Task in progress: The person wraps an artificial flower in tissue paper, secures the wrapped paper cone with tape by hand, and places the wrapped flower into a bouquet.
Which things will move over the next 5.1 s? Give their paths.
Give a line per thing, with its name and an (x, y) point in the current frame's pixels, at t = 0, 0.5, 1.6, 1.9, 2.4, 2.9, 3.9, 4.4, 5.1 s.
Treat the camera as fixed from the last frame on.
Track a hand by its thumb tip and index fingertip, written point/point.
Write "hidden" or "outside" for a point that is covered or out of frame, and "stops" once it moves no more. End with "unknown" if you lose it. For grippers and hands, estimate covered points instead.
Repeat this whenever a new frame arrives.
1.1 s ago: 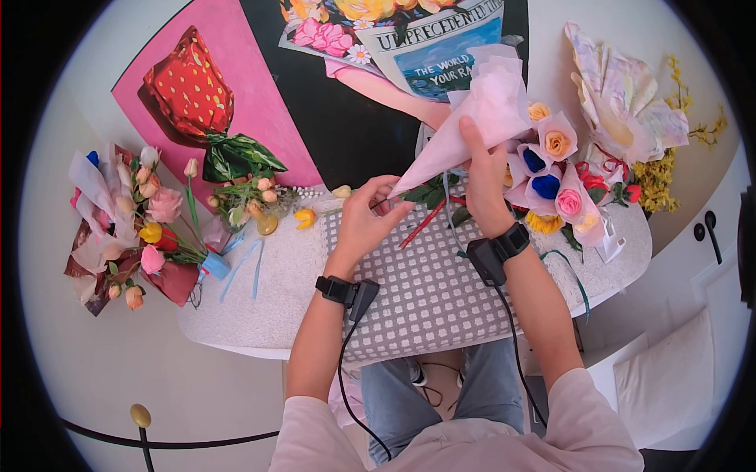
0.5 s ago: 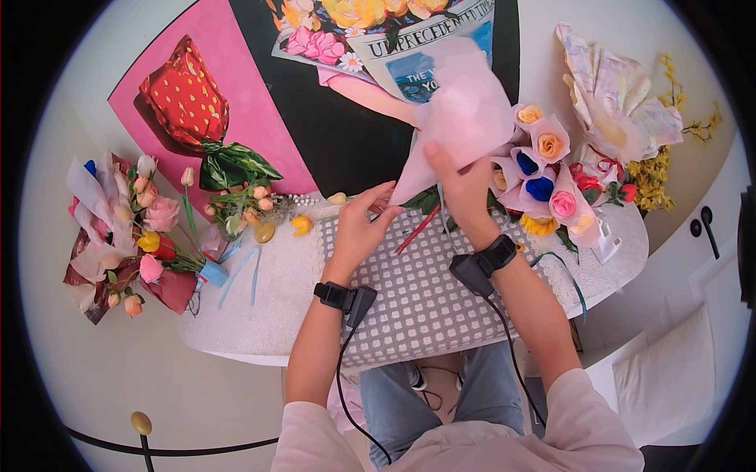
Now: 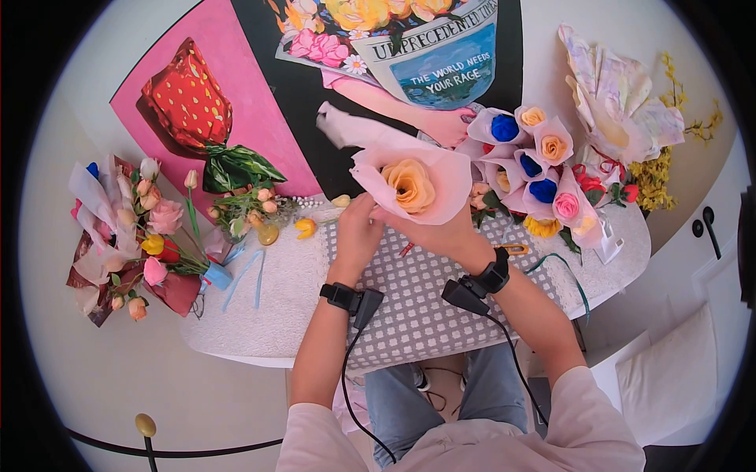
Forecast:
peach rose wrapped in a pink tissue paper cone: (409, 183) (389, 204) (343, 176) (338, 171) (292, 130) (291, 124) (300, 119) (258, 150) (317, 109)
left hand: (380, 212)/(383, 196) (389, 221)/(374, 190) (384, 205)/(386, 192) (385, 203)/(385, 190) (384, 197)/(381, 184) (396, 166)/(391, 153) (411, 169)/(405, 154) (366, 178)/(359, 161) (380, 189)/(372, 172)
right hand: (377, 217)/(394, 168) (375, 229)/(387, 164) (398, 215)/(395, 213) (395, 215)/(394, 215) (390, 226)/(387, 229) (378, 251)/(375, 258) (381, 265)/(380, 268) (403, 221)/(402, 231) (388, 229)/(383, 224)

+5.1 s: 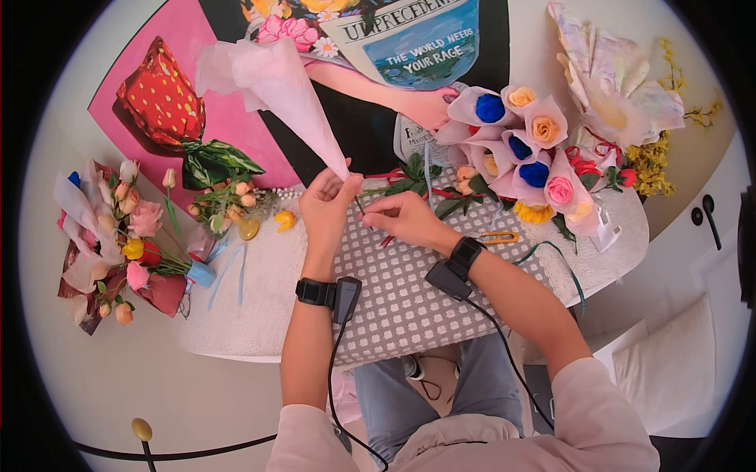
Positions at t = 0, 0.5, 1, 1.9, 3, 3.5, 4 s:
peach rose wrapped in a pink tissue paper cone: (287, 97) (305, 74) (354, 112) (366, 59) (374, 64) (380, 65) outside
left hand: (356, 177)/(347, 160) (367, 183)/(367, 173) (370, 188)/(370, 182) (368, 185)/(365, 179) (376, 190)/(374, 182) (385, 193)/(381, 187) (400, 202)/(387, 178)
right hand: (367, 219)/(363, 214) (378, 203)/(371, 199) (379, 201)/(373, 190) (377, 200)/(375, 184) (368, 181)/(382, 136) (325, 129)/(380, 64) (348, 55)/outside

